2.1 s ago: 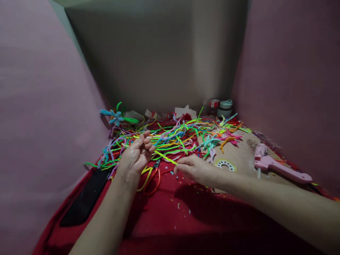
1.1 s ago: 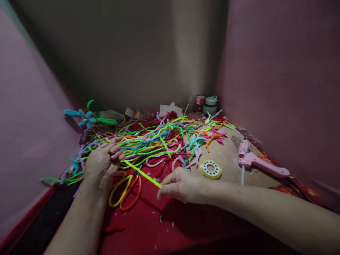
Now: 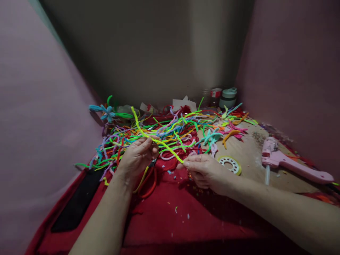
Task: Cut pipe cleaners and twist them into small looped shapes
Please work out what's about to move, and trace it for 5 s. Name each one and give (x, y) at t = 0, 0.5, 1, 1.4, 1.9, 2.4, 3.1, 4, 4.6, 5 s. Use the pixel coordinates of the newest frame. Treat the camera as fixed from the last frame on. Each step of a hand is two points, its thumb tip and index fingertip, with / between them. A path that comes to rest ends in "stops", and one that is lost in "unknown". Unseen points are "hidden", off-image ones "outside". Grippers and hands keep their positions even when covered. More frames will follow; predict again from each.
neon yellow pipe cleaner: (153, 140) (154, 147) (162, 133) (190, 140) (184, 164) (177, 155) (171, 150) (173, 148) (181, 155) (183, 153)
left hand: (152, 139)/(156, 138) (147, 136)/(147, 135) (138, 134)/(138, 133) (168, 142)/(167, 142) (171, 147)/(171, 147) (181, 152)/(183, 154) (173, 146)/(172, 147) (182, 154)/(184, 155) (183, 151)/(179, 157) (184, 153)/(181, 162)
right hand: (182, 164)/(180, 171) (179, 169)/(176, 178) (190, 151)/(185, 147) (191, 144)/(183, 142) (187, 163)/(191, 173) (183, 173)/(190, 180) (185, 160)/(188, 158) (184, 163)/(189, 171) (183, 160)/(182, 166) (185, 160)/(186, 165)

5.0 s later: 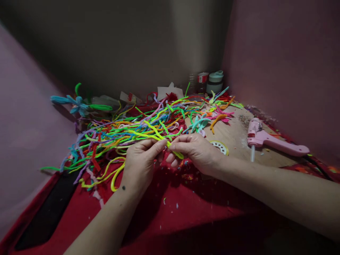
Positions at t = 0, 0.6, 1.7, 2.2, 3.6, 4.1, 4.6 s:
neon yellow pipe cleaner: (167, 142) (166, 150) (166, 146) (158, 147) (171, 155) (172, 158) (174, 144)
left hand: (167, 142)/(165, 152) (167, 154)/(173, 154) (169, 153)/(167, 158) (160, 148)/(158, 156) (169, 147)/(169, 152) (167, 147)/(166, 144) (169, 153)/(170, 153)
right hand: (169, 149)/(170, 154) (173, 154)/(175, 159) (172, 159)/(172, 165) (168, 155)/(173, 162) (166, 158)/(171, 166) (163, 160)/(172, 166) (171, 144)/(175, 147)

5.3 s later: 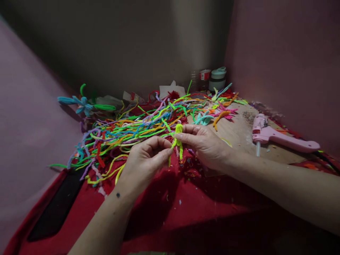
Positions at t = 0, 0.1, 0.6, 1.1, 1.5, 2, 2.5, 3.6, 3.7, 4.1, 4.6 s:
neon yellow pipe cleaner: (178, 138) (178, 138) (176, 139) (177, 137) (176, 142) (175, 146) (174, 151) (175, 152) (175, 152) (175, 147) (176, 148)
scissors with red and yellow handles: hidden hidden (136, 165) (128, 173) (141, 180) (154, 181) (155, 183) (147, 182) (143, 177) (133, 165) (131, 163)
left hand: (175, 150)/(171, 150) (175, 151)/(171, 152) (134, 171)/(132, 172) (115, 187)/(120, 175) (136, 187)/(143, 169) (146, 188)/(156, 168) (144, 190)/(157, 170) (139, 194)/(151, 172) unknown
right hand: (174, 137)/(177, 139) (174, 137)/(176, 139) (173, 137)/(174, 136) (173, 134)/(175, 132) (173, 140)/(174, 140) (174, 145)/(175, 145) (171, 149)/(175, 151) (172, 152)/(174, 152) (172, 151)/(174, 152) (170, 147)/(177, 148) (171, 146)/(179, 148)

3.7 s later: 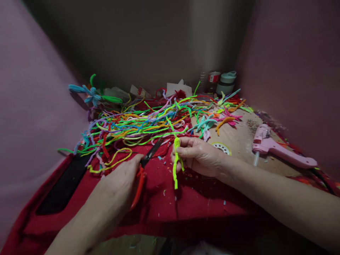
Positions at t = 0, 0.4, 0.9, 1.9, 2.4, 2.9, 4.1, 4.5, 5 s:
scissors with red and yellow handles: (144, 171) (135, 158) stops
right hand: (174, 152)/(176, 152) (173, 147)/(179, 148) (174, 147)/(181, 148) (174, 159)/(179, 155) (177, 161)/(183, 157) (174, 161)/(182, 160) (172, 160)/(178, 162) (172, 154)/(177, 155) (175, 150)/(174, 150)

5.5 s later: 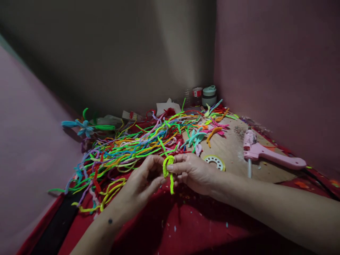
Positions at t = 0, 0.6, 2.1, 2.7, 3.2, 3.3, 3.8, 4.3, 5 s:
neon yellow pipe cleaner: (169, 168) (169, 167) (160, 163) (163, 168) (164, 169) (161, 170) (167, 169) (166, 171) (165, 173)
left hand: (167, 176)/(168, 170) (170, 178)/(168, 179) (161, 169)/(159, 172) (166, 175)/(164, 174) (165, 178)/(166, 174) (162, 177)/(164, 175) (165, 177)/(170, 172) (169, 179)/(171, 179) (168, 179)/(168, 183)
right hand: (166, 171)/(166, 170) (165, 168)/(167, 168) (163, 180)/(166, 181) (167, 173)/(169, 176) (169, 176)/(169, 183) (168, 177)/(169, 185) (168, 175)/(171, 184) (165, 172)/(164, 173) (163, 176)/(166, 175)

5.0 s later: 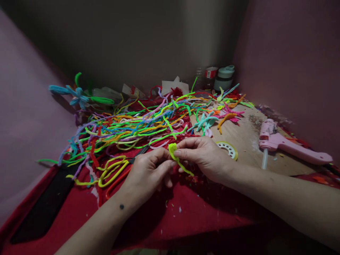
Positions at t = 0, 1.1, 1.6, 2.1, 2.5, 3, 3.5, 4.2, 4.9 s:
neon yellow pipe cleaner: (174, 153) (172, 165) (175, 165) (176, 165) (178, 150) (179, 151) (177, 151) (173, 150) (178, 147)
left hand: (177, 160)/(175, 164) (168, 153)/(169, 158) (170, 155)/(170, 162) (174, 154)/(171, 163) (177, 158)/(173, 162) (169, 160)/(167, 167) (177, 160)/(175, 165) (176, 153)/(174, 159) (175, 156)/(177, 158)
right hand: (173, 156)/(174, 156) (172, 163)/(173, 171) (171, 167)/(179, 175) (170, 167)/(176, 174) (176, 154)/(181, 154) (174, 152)/(182, 155) (173, 155)/(177, 156) (175, 156)/(177, 154) (178, 156)/(178, 158)

